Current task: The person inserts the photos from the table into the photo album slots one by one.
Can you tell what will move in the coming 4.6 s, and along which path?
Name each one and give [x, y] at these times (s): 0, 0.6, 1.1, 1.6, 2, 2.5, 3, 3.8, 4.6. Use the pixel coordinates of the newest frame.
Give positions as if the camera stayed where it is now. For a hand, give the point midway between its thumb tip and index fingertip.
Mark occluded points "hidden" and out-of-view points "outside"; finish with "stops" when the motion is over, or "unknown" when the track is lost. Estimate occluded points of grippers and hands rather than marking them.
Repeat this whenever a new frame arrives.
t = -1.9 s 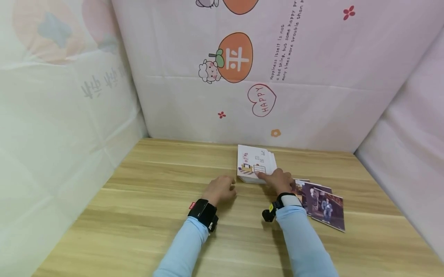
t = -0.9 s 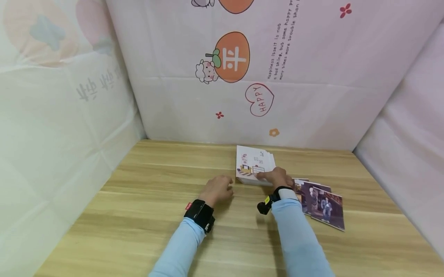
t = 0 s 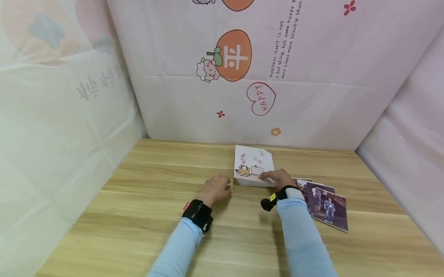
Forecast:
white photo album: [253, 165] [253, 166] [253, 164] [258, 173] [249, 194] [246, 204] [244, 208] stops
left hand: [235, 188] [232, 188] [227, 187] [221, 194] [218, 209] [216, 218] [216, 222] [218, 224] [236, 229]
right hand: [272, 175] [270, 174] [268, 172] [273, 182] [267, 205] [263, 216] [266, 219] [267, 223] [272, 229]

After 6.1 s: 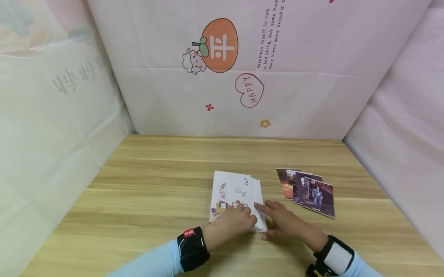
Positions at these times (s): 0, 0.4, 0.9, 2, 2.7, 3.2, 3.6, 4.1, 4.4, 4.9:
white photo album: [237, 200] [237, 199] [236, 198] [223, 199] [216, 199] stops
left hand: [253, 220] [253, 219] [244, 205] [188, 188] [171, 206] [174, 215] [176, 216] [177, 216] [183, 208] [215, 227]

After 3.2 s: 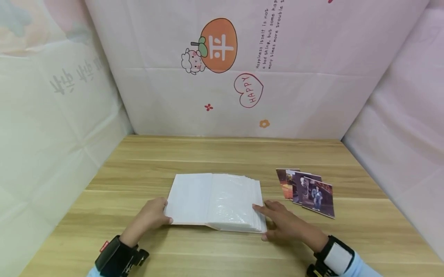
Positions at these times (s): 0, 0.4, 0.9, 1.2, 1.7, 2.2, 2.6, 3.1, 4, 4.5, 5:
left hand: [174, 216] [175, 217] [176, 217] [182, 209] [215, 228] unknown
right hand: [262, 220] [262, 221] [262, 220] [262, 220] [262, 220] [262, 221] [262, 220] [289, 193] [325, 188] stops

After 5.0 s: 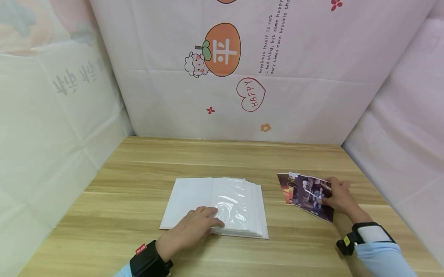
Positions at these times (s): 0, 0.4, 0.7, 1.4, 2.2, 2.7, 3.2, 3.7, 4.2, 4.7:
photo of a person in blue: [317, 200] [316, 198] [313, 190] [288, 178] [252, 160] [245, 159] [243, 162] [237, 167] [236, 169] [235, 173]
left hand: [221, 228] [220, 226] [221, 227] [226, 229] [231, 224] stops
right hand: [328, 191] [326, 188] [324, 180] [301, 169] [267, 155] [259, 154] [255, 155] [248, 158] [246, 160] [243, 162]

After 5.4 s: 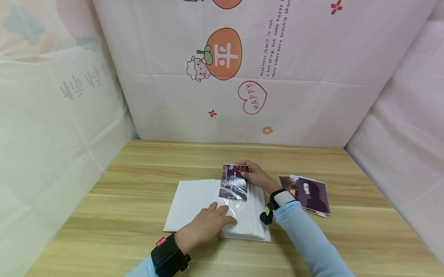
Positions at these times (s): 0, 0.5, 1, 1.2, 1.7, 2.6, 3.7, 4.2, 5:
photo of a person in blue: [234, 182] [233, 188] [231, 193] [231, 195] [230, 200] [228, 204] stops
right hand: [244, 169] [241, 173] [239, 177] [239, 178] [239, 182] [237, 186] [252, 196] [258, 209] [258, 209]

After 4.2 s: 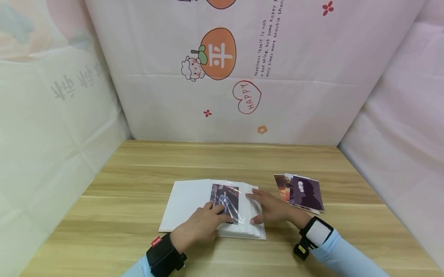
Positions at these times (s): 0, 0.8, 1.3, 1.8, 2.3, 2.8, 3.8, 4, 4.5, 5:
photo of a person in blue: [224, 204] [224, 203] [224, 203] [224, 203] [220, 191] [217, 183] hidden hidden hidden hidden
left hand: [229, 227] [231, 227] [230, 226] [230, 225] [227, 207] [222, 201] [179, 212] [178, 215] [179, 219] [180, 219]

